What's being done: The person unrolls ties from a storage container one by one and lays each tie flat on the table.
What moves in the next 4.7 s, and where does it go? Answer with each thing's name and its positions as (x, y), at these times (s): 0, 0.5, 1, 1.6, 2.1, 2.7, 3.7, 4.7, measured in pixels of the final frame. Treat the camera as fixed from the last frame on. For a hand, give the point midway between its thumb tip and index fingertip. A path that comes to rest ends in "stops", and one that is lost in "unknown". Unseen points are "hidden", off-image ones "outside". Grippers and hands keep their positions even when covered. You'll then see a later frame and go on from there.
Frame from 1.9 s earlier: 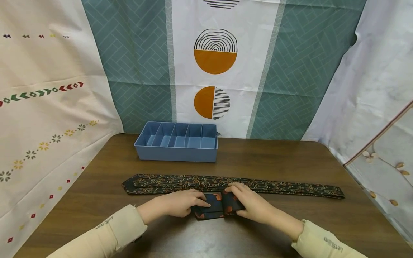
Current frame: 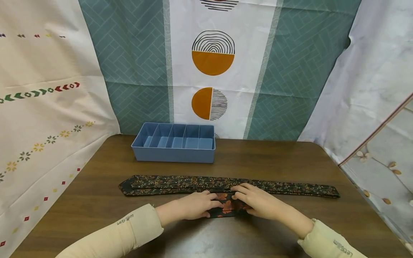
navy tie with orange flowers: (226, 205) (223, 205) (221, 205) (218, 205) (216, 205) (212, 205) (207, 206) (235, 206)
left hand: (215, 213) (211, 213) (206, 214) (199, 215) (194, 214) (188, 214) (180, 214) (226, 216)
right hand: (237, 205) (238, 205) (239, 205) (237, 207) (239, 206) (242, 207) (241, 206) (246, 205)

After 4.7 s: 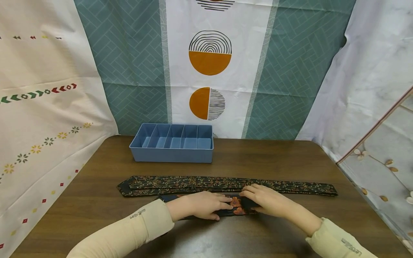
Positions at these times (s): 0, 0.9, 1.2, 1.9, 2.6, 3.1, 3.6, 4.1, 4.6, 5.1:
navy tie with orange flowers: (234, 206) (230, 206) (228, 205) (222, 205) (218, 205) (215, 205) (212, 205) (220, 203) (177, 200) (188, 201)
left hand: (225, 215) (220, 216) (217, 216) (210, 215) unknown

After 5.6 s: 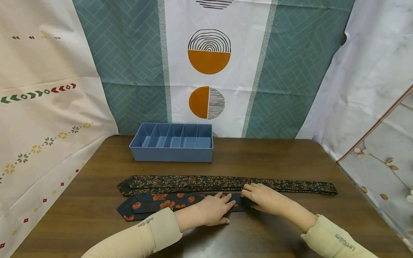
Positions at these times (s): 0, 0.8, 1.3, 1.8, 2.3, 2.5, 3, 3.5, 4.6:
right hand: (244, 204) (247, 204) (249, 202) (252, 201) (256, 203) (256, 204) (259, 204) (262, 202) (268, 203)

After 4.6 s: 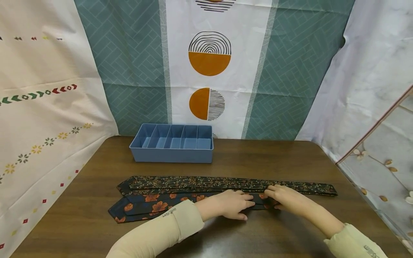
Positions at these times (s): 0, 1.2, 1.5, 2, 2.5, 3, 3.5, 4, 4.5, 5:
navy tie with orange flowers: (194, 198) (198, 199) (199, 199) (201, 198) (203, 198) (204, 198) (204, 198) (205, 197) (205, 197) (209, 196)
left hand: (250, 213) (253, 214) (254, 214) (254, 213) (254, 213) (254, 213) (254, 214) (254, 213) (256, 213) (266, 210)
right hand: (268, 204) (272, 205) (276, 205) (279, 204) (284, 205) (285, 204) (290, 205) (292, 207) (294, 205) (297, 206)

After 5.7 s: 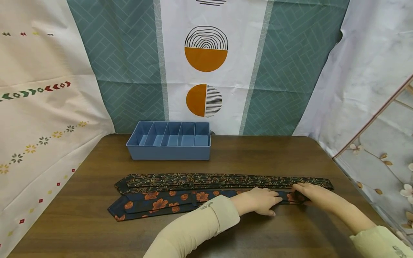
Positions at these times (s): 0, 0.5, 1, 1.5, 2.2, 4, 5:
navy tie with orange flowers: (208, 196) (209, 196) (210, 196) (211, 195) (212, 195) (217, 198) (219, 198)
right hand: (296, 202) (298, 202) (303, 201) (306, 201) (307, 199) (316, 203) (325, 191)

